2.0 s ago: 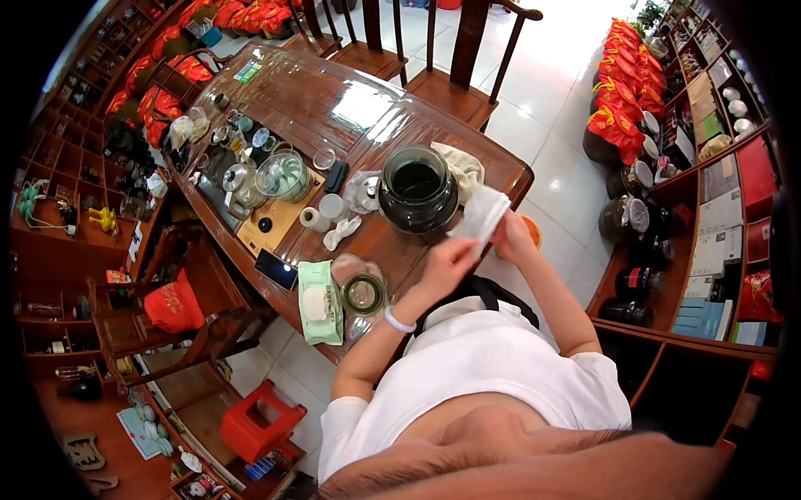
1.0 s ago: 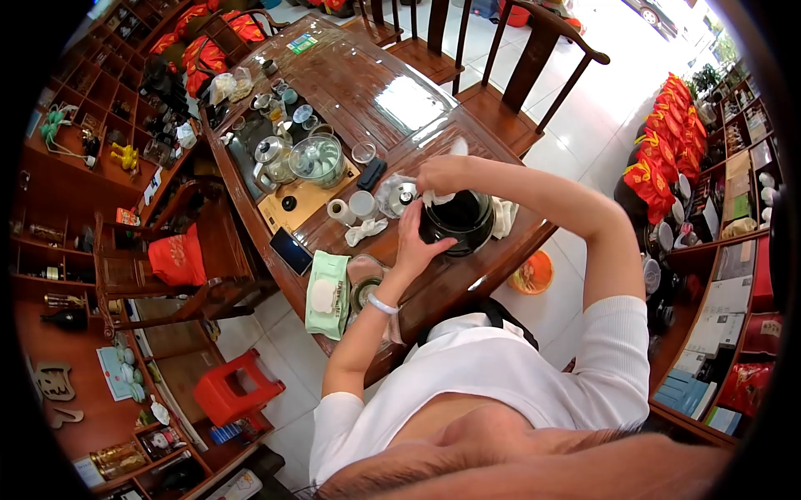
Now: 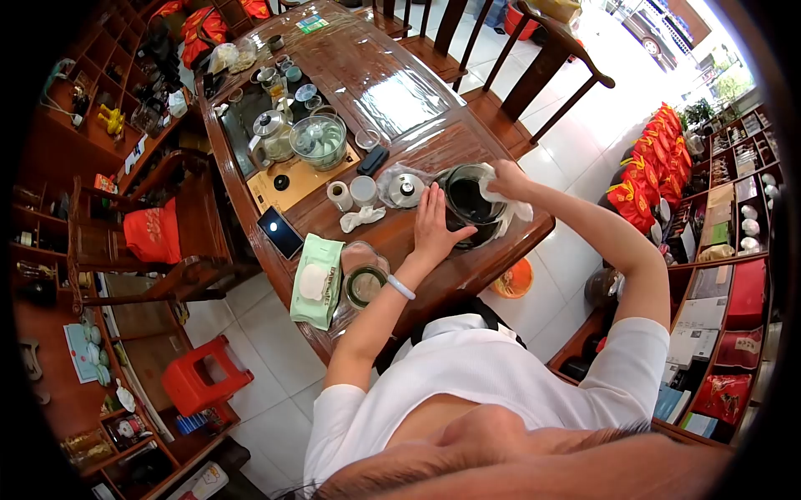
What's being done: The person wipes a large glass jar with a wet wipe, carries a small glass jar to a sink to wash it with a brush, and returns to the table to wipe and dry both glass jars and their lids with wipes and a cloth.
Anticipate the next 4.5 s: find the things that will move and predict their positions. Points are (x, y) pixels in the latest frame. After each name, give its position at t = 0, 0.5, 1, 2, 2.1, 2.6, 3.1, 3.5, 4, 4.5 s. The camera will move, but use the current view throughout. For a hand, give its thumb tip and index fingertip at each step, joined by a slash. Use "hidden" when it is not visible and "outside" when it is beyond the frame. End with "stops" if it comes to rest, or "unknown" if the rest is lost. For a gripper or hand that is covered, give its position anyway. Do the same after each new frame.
white wet wipe: (498, 195) (490, 183) (504, 208) (487, 229) (498, 239) (503, 176) (455, 181) (476, 225) (444, 200) (507, 199)
left hand: (470, 228)/(440, 188) (470, 228)/(440, 189) (468, 228)/(438, 190) (466, 227)/(440, 189) (467, 228)/(440, 189) (470, 230)/(430, 186) (464, 226)/(414, 189) (466, 228)/(420, 188) stops
right hand: (490, 187)/(492, 181) (477, 180)/(479, 171) (505, 205)/(497, 200) (493, 213)/(487, 205) (512, 217)/(501, 210) (497, 178)/(487, 178) (446, 229)/(450, 213) (482, 256)/(465, 230) (436, 200)/(448, 188) (502, 185)/(485, 184)

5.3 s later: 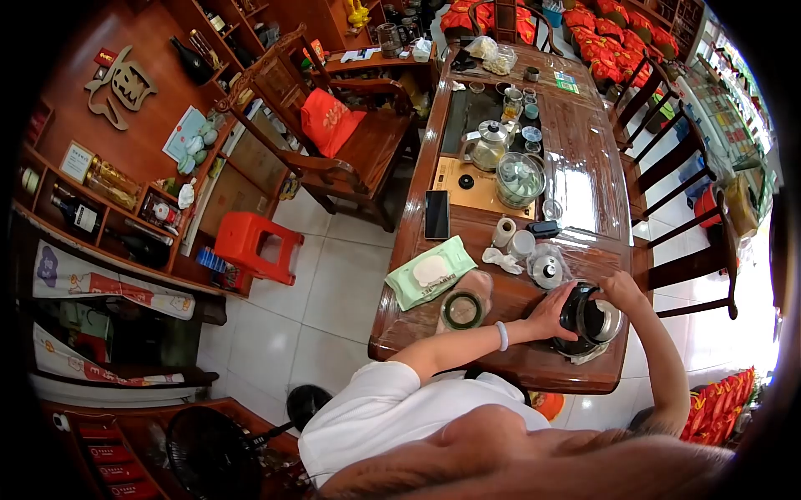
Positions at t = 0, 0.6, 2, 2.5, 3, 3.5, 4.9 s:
white wet wipe: (601, 300) (604, 349) (585, 343) (599, 367) (553, 365) (564, 295) (581, 308)
right hand: (593, 300)/(600, 288) (601, 331)/(607, 327) (592, 332)/(599, 328) (632, 370)/(604, 348) (575, 370)/(566, 373) (617, 349)/(612, 341) (613, 334)/(625, 323)

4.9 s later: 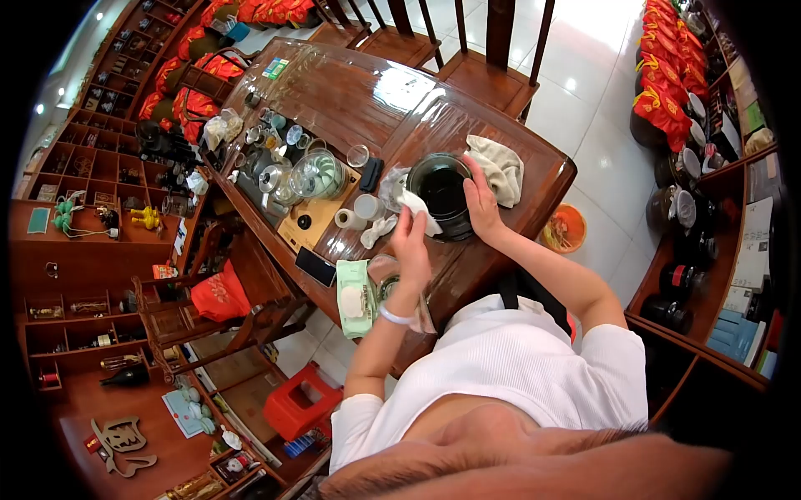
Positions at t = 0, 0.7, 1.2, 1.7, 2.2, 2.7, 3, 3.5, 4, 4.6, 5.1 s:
white wet wipe: (417, 210) (452, 160) (416, 254) (453, 313) (461, 184) (427, 278) (397, 257) (358, 229) (447, 189) (416, 175) (417, 251)
left hand: (422, 214)/(416, 201) (447, 166)/(436, 157) (422, 201)/(417, 214) (450, 261)/(457, 253) (444, 231)/(412, 201) (447, 233)/(411, 203) (443, 236)/(397, 212) stops
right hand: (468, 181)/(467, 159) (467, 181)/(468, 159) (470, 181)/(469, 160) (473, 262)/(466, 248) (471, 159)/(464, 153) (463, 239)/(458, 229) (440, 245)/(432, 236) (409, 190)/(410, 178) (481, 178)/(478, 184) (433, 135)/(432, 146) (468, 226)/(472, 187)

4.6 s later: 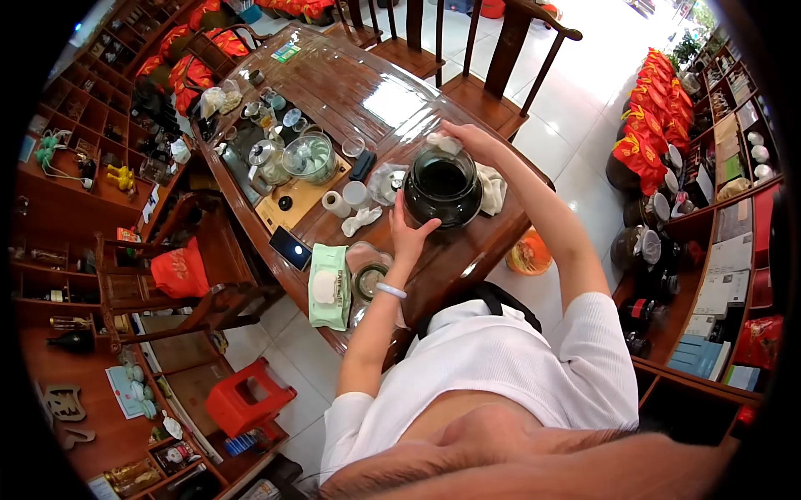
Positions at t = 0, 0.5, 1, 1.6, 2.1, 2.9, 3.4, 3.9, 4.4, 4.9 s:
white wet wipe: (443, 141) (454, 191) (420, 177) (385, 164) (496, 189) (374, 243) stops
crumpled white wipe: (360, 221) (360, 221) (360, 221) (360, 221) (360, 221) (360, 221) (346, 216) (342, 244) (344, 248) (354, 260)
left hand: (437, 221)/(399, 192) (438, 222)/(397, 192) (438, 222)/(398, 192) (437, 221)/(395, 191) (361, 297)/(339, 291) (380, 287)/(349, 264) (346, 280)/(349, 267) (329, 282)/(350, 265) (335, 281)/(361, 261) (336, 282)/(363, 261)
right hand: (445, 127)/(440, 138) (465, 212)/(475, 175) (424, 204)/(411, 191) (422, 155)/(418, 152) (510, 198)/(508, 194) (370, 237)/(366, 230) (359, 222)/(360, 218) (352, 250)/(349, 245) (354, 251)/(346, 253) (374, 259)/(362, 258)

